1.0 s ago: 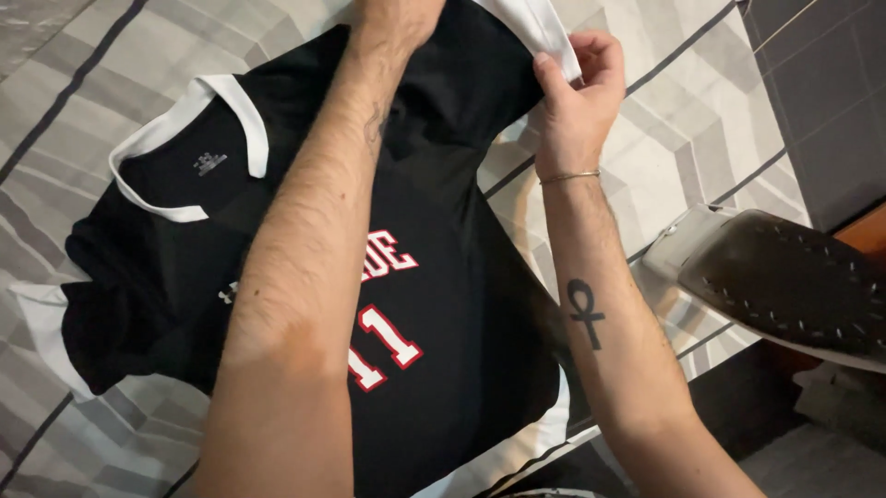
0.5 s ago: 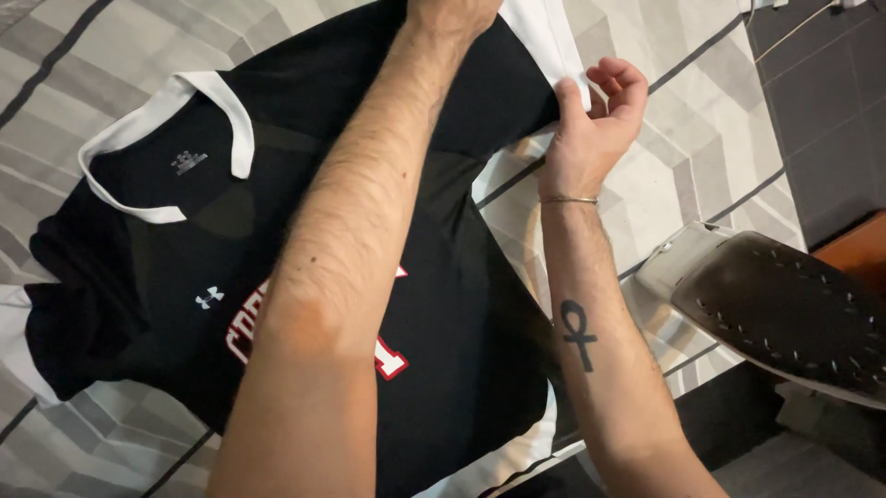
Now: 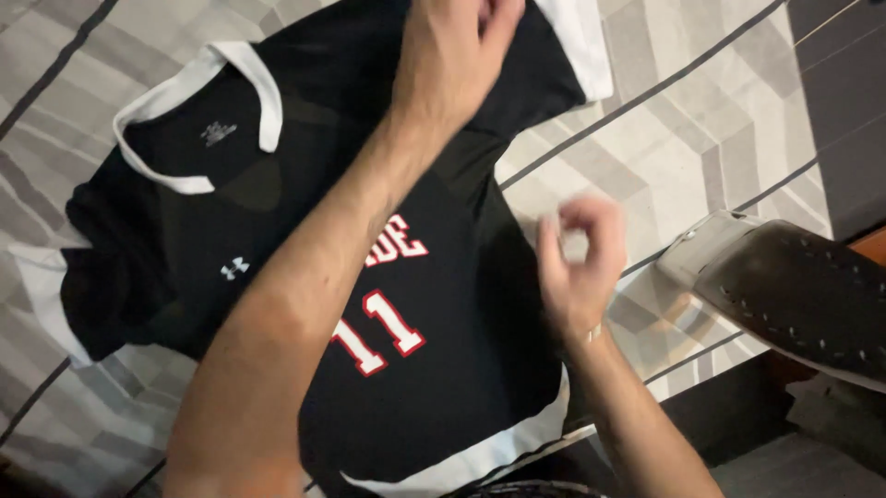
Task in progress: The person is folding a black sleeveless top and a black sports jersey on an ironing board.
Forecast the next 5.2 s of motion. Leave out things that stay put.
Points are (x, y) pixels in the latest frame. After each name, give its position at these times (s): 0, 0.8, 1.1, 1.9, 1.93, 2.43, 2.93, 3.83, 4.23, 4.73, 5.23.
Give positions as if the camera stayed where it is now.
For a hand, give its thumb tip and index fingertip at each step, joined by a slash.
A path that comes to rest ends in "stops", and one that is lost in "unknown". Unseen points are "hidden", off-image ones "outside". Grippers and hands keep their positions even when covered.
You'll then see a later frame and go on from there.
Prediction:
black sports jersey: (353, 256) (353, 284) (361, 284) (348, 301) (348, 301) (319, 324) (333, 303) (310, 324) (332, 310) (345, 307) (329, 338)
left hand: outside/(488, 18) (501, 126)/(486, 133) (494, 111)/(475, 132) (390, 227)/(373, 198) (365, 246)/(341, 215) (155, 331)/(118, 307) unknown
right hand: (553, 214)/(561, 223) (588, 373)/(597, 368) (610, 395)/(616, 391) (599, 389)/(620, 373) (577, 381)/(598, 360) (410, 289)/(420, 224) (312, 483)/(269, 454) outside outside outside outside

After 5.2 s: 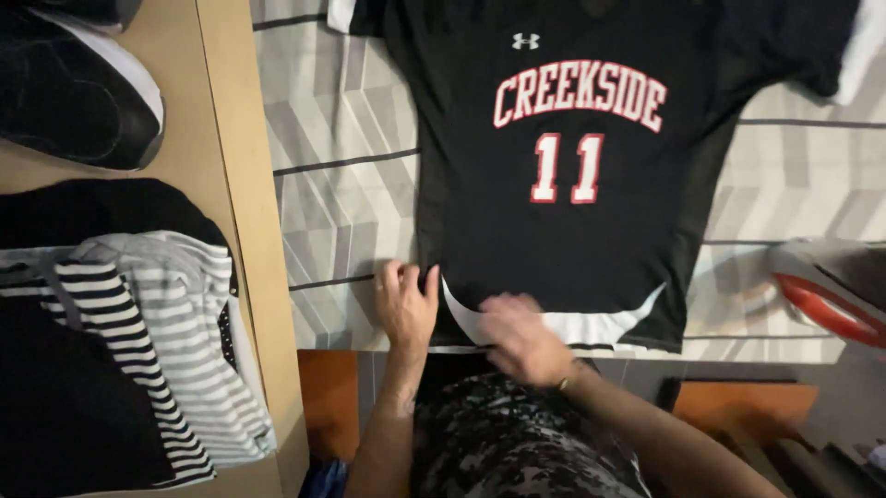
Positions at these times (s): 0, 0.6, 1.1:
black sports jersey: (573, 138) (580, 158) (592, 157)
left hand: (437, 267)/(417, 275) (444, 327)/(431, 324) (482, 360)/(467, 361)
right hand: (492, 355)/(482, 323) (613, 366)/(623, 337) (718, 365)/(731, 350)

